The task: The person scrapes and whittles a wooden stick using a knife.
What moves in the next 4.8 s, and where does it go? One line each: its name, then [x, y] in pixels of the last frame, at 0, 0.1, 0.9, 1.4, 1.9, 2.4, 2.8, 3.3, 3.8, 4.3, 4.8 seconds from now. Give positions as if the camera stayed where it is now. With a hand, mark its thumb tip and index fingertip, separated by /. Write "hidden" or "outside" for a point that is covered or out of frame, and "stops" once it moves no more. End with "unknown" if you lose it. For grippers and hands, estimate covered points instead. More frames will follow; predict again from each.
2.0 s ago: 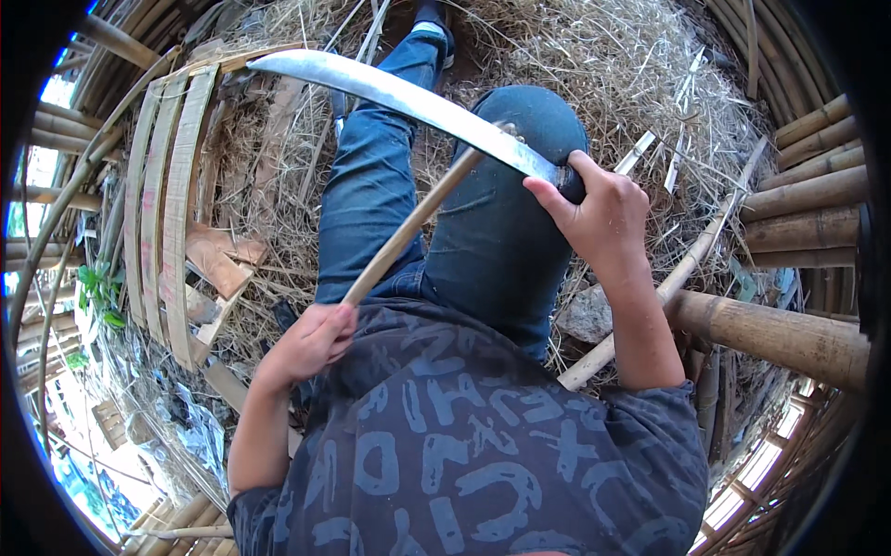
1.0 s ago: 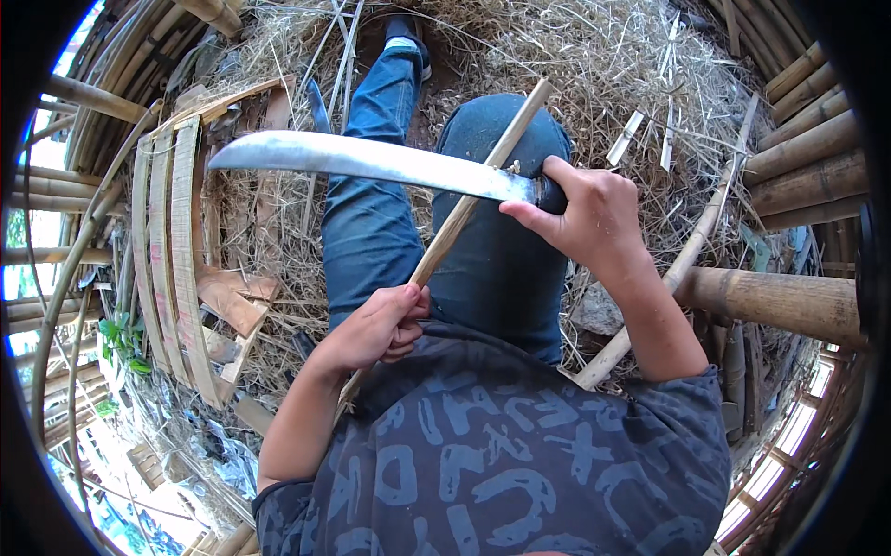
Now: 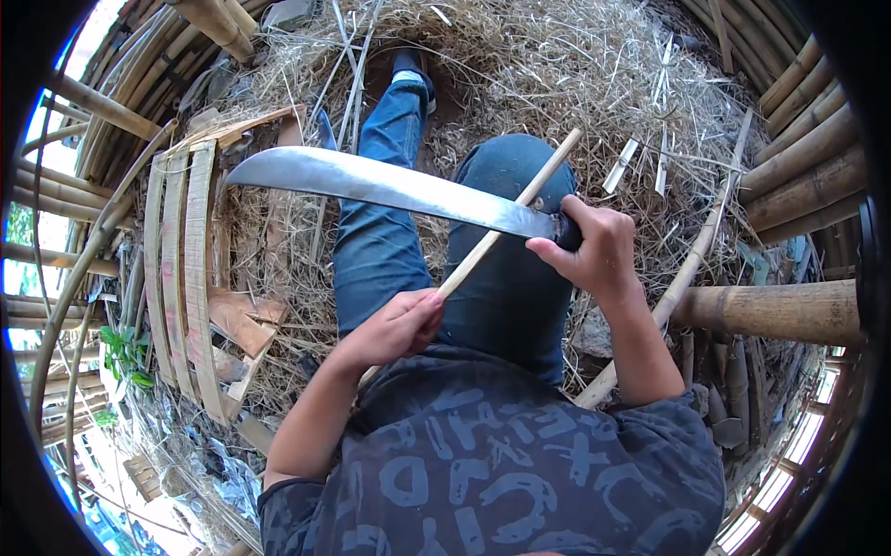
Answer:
large curved machete: [408, 190] [402, 185] [398, 185] [424, 116] [411, 156] [403, 170] [396, 180] [425, 115] [418, 158] [417, 144] [428, 140]
thin wooden stick: [473, 259] [481, 249] [422, 289] [364, 331] [450, 257] [463, 255] [446, 273] [380, 298] [471, 249] [461, 255] [424, 287]
left hand: [436, 292]/[429, 319] [448, 288]/[440, 315] [384, 334]/[375, 362] [337, 376]/[331, 402] [419, 289]/[404, 324] [446, 279]/[434, 311] [427, 301]/[415, 333] [360, 346]/[358, 373] [443, 289]/[432, 296] [433, 290]/[421, 290] [407, 314]/[396, 315]
right hand: [521, 245]/[570, 225] [517, 244]/[566, 224] [501, 237]/[554, 219] [519, 214]/[561, 200] [526, 231]/[562, 209] [509, 228]/[559, 208] [501, 235]/[554, 215] [537, 211]/[575, 196] [529, 229]/[569, 207] [523, 226]/[567, 199] [521, 222]/[563, 198]

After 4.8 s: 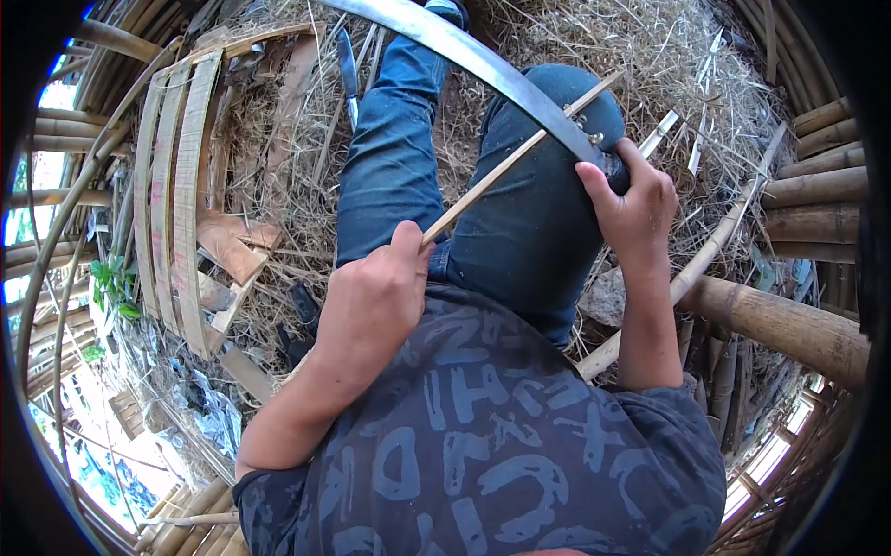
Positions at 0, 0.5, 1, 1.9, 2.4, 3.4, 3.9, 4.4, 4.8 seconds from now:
large curved machete: [473, 57] [467, 59] [552, 48] [427, 116] [445, 46] [442, 82] [430, 115] [415, 123] [419, 107]
thin wooden stick: [448, 218] [395, 248] [395, 211] [479, 228] [450, 245] [479, 190] [484, 202] [460, 217] [435, 230]
left hand: [425, 248]/[412, 248] [355, 303]/[346, 304] [366, 275]/[358, 283] [449, 247]/[435, 276] [409, 283]/[400, 310] [449, 228]/[434, 237] [453, 234]/[440, 234] [447, 238]/[432, 241] [418, 258]/[406, 261]
right hand: [568, 164]/[611, 149] [565, 154]/[609, 150] [592, 152]/[614, 161] [555, 193]/[606, 171] [565, 159]/[603, 147] [561, 175]/[606, 164] [545, 194]/[602, 184] [538, 189]/[600, 170] [537, 191]/[599, 169]

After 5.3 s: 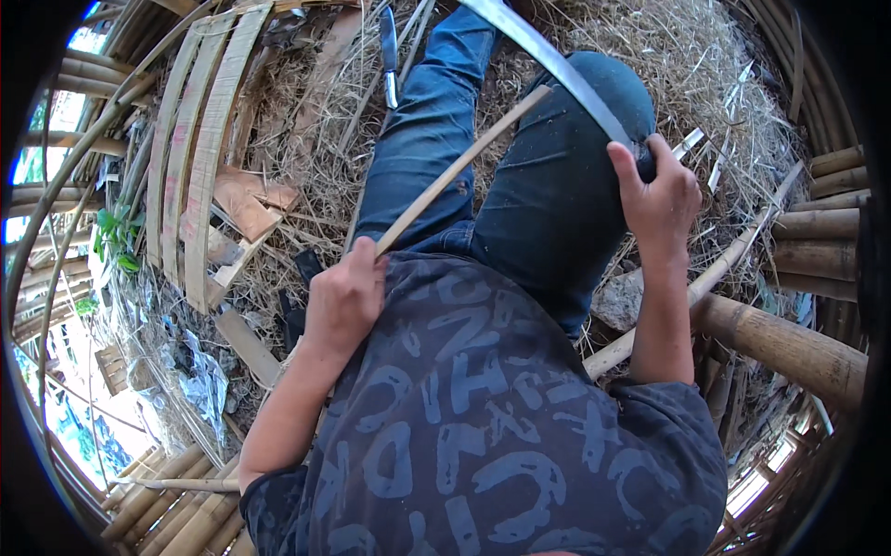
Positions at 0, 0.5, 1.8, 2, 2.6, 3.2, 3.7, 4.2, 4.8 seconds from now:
large curved machete: [546, 56] [478, 74] [485, 46] [485, 54] [476, 73] [465, 100] [557, 64] [496, 54] [472, 87]
thin wooden stick: [398, 228] [491, 195] [425, 204] [470, 181] [545, 164] [496, 193] [417, 212] [512, 186] [481, 204]
left hand: [387, 257]/[371, 257] [465, 220]/[452, 216] [401, 233]/[387, 231] [452, 207]/[441, 205] [529, 185]/[512, 181] [480, 218]/[465, 217] [397, 239]/[387, 236] [483, 214]/[473, 211] [452, 233]/[442, 233]
right hand: [601, 143]/[641, 147] [583, 166]/[632, 164] [593, 165]/[634, 169] [590, 165]/[634, 168] [582, 169]/[634, 162] [569, 180]/[629, 170] [608, 147]/[645, 153] [595, 164]/[636, 161] [578, 173]/[633, 170]

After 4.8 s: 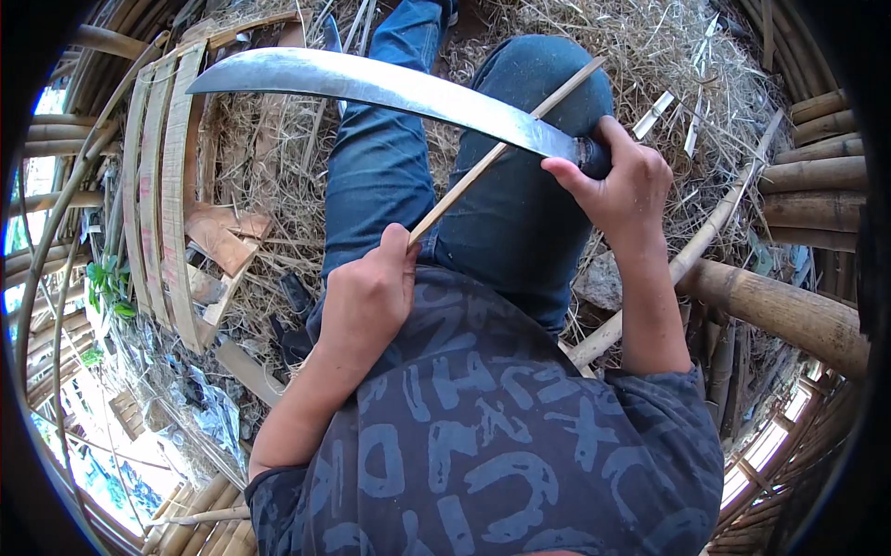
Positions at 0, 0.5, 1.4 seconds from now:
large curved machete: [408, 90] [493, 51] [559, 55]
thin wooden stick: [436, 213] [363, 240] [350, 254]
left hand: [410, 247]/[400, 249] [351, 276]/[342, 277] [328, 302]/[323, 303]
right hand: [534, 166]/[599, 150] [564, 137]/[616, 134] [586, 128]/[621, 130]

